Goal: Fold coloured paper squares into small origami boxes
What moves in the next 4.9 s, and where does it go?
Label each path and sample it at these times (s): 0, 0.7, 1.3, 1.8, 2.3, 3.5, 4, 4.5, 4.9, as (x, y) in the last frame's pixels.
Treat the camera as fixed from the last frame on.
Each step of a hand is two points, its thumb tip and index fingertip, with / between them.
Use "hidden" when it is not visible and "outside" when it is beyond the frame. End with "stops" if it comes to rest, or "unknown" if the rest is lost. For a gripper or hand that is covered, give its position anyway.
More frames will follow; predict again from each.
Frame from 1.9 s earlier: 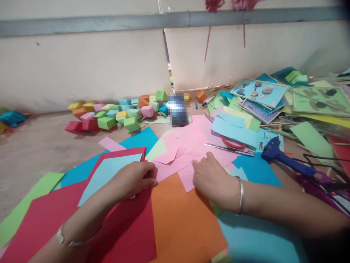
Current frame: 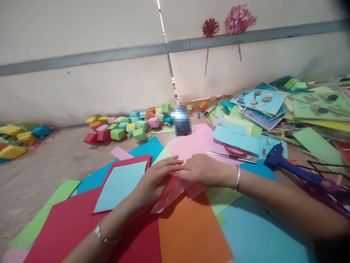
pink origami paper: (172, 188) (182, 181) (189, 180) (180, 184) (178, 186) (170, 165) (177, 172) (179, 176) (179, 178)
left hand: (171, 172)/(182, 169) (173, 191)/(176, 197) (171, 194)/(189, 192) (158, 223)/(173, 208) (163, 229)/(162, 243) (183, 172)/(183, 166) (176, 187)/(180, 161) (180, 168)/(182, 167) (176, 169)/(179, 163)
right hand: (185, 171)/(187, 176) (196, 179)/(195, 172) (203, 180)/(200, 169) (203, 180)/(202, 169) (203, 180)/(202, 170) (178, 179)/(183, 182) (186, 162)/(190, 163) (185, 167)/(192, 167) (186, 165)/(187, 166)

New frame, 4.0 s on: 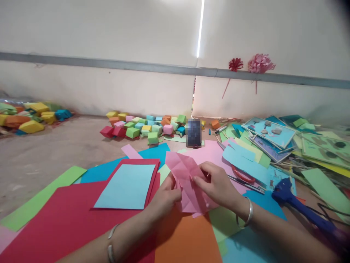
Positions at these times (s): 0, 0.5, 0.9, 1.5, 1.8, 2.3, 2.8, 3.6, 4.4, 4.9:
pink origami paper: (186, 183) (187, 188) (187, 190) (189, 199) (185, 196) (188, 202) (189, 209) (188, 203) (188, 205) (193, 208)
left hand: (184, 199)/(190, 173) (191, 179)/(191, 180) (186, 180)/(188, 174) (189, 185)/(191, 179) (183, 178)/(186, 179) (187, 182)/(191, 179) (187, 181)/(189, 177) (188, 178)/(190, 179) (184, 177)/(183, 178) (190, 187)/(188, 184)
right hand: (196, 175)/(201, 177) (194, 180)/(201, 182) (196, 178)/(197, 179) (196, 180)/(189, 181) (196, 180)/(190, 183) (193, 181)/(190, 181) (195, 184)/(189, 182) (192, 181)/(187, 179) (191, 183)/(182, 177) (194, 183)/(190, 185)

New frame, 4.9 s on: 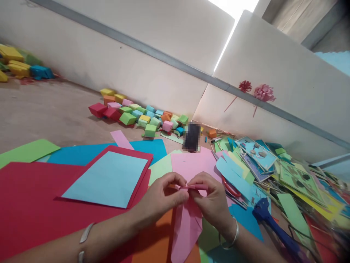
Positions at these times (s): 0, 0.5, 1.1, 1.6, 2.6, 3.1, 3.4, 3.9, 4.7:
pink origami paper: (188, 216) (177, 225) (179, 226) (178, 225) (178, 229) (179, 237) (182, 215) (178, 231) (194, 165)
left hand: (189, 192)/(185, 189) (173, 193)/(179, 196) (171, 194)/(178, 198) (168, 193)/(176, 200) (176, 193)/(183, 189) (177, 195)/(188, 189) (184, 179)/(186, 170) (192, 180)/(205, 204) (182, 184)/(181, 172)
right hand: (190, 188)/(187, 190) (189, 201)/(184, 199) (197, 201)/(190, 198) (192, 200)/(185, 203) (189, 191)/(188, 204) (186, 193)/(184, 204) (194, 185)/(189, 193) (190, 194)/(190, 201) (192, 174)/(195, 188)

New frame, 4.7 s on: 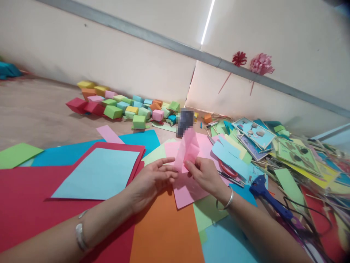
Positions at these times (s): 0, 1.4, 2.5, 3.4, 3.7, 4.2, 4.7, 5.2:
pink origami paper: (187, 152) (177, 173) (175, 171) (180, 181) (176, 179) (176, 181) (175, 182) (182, 169)
left hand: (175, 172)/(174, 161) (174, 173)/(181, 170) (177, 172)/(184, 164) (165, 181)/(183, 176) (167, 176)/(176, 160) (168, 172)/(178, 165) (171, 174)/(178, 164) (177, 174)/(173, 171)
right hand: (186, 161)/(190, 174) (182, 173)/(173, 172) (182, 173)/(174, 172) (179, 175)/(177, 164) (175, 176)/(177, 176) (178, 182)/(176, 177) (179, 180)/(176, 182) (187, 168)/(180, 169)

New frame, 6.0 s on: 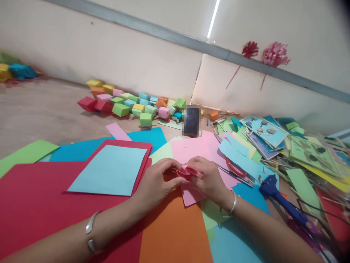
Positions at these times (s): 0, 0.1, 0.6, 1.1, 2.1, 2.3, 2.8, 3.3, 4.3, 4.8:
pink origami paper: (188, 173) (188, 174) (190, 171) (190, 179) (192, 180) (192, 180) (190, 181) (190, 188) stops
left hand: (184, 177)/(183, 172) (183, 178)/(181, 172) (184, 173)/(184, 164) (183, 168)/(180, 170) (187, 172)/(195, 180) (186, 171)/(192, 182) (187, 172)/(195, 177) (192, 179)/(193, 169) (193, 177)/(192, 168) (192, 176)/(199, 191)
right hand: (183, 173)/(182, 174) (181, 175)/(180, 175) (192, 168)/(184, 167) (189, 174)/(181, 173) (193, 173)/(199, 177) (196, 174)/(196, 178) (207, 177)/(192, 182) (200, 181)/(197, 187) (197, 176)/(197, 182) (198, 181)/(197, 186)

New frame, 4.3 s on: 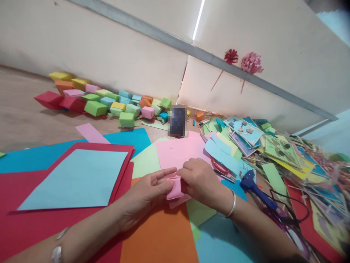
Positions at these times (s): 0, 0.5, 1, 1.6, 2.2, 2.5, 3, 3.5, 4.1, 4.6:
pink origami paper: (174, 188) (176, 188) (177, 193) (177, 197) (180, 196) (179, 193) (177, 194) (177, 195) (174, 192) (173, 192)
left hand: (179, 178)/(178, 169) (177, 177)/(185, 192) (179, 181)/(183, 198) (179, 185)/(186, 201) (179, 191)/(188, 198) (180, 194)/(191, 189) (179, 191)/(190, 190) (178, 195)/(187, 197) (164, 199)/(187, 174) (170, 175)/(186, 171)
right hand: (183, 177)/(183, 182) (184, 181)/(184, 186) (187, 179)/(189, 193) (184, 181)/(188, 194) (188, 188)/(188, 196) (187, 188)/(185, 193) (187, 183)/(184, 190) (186, 184)/(188, 193) (184, 202)/(182, 194) (180, 192)/(180, 197)

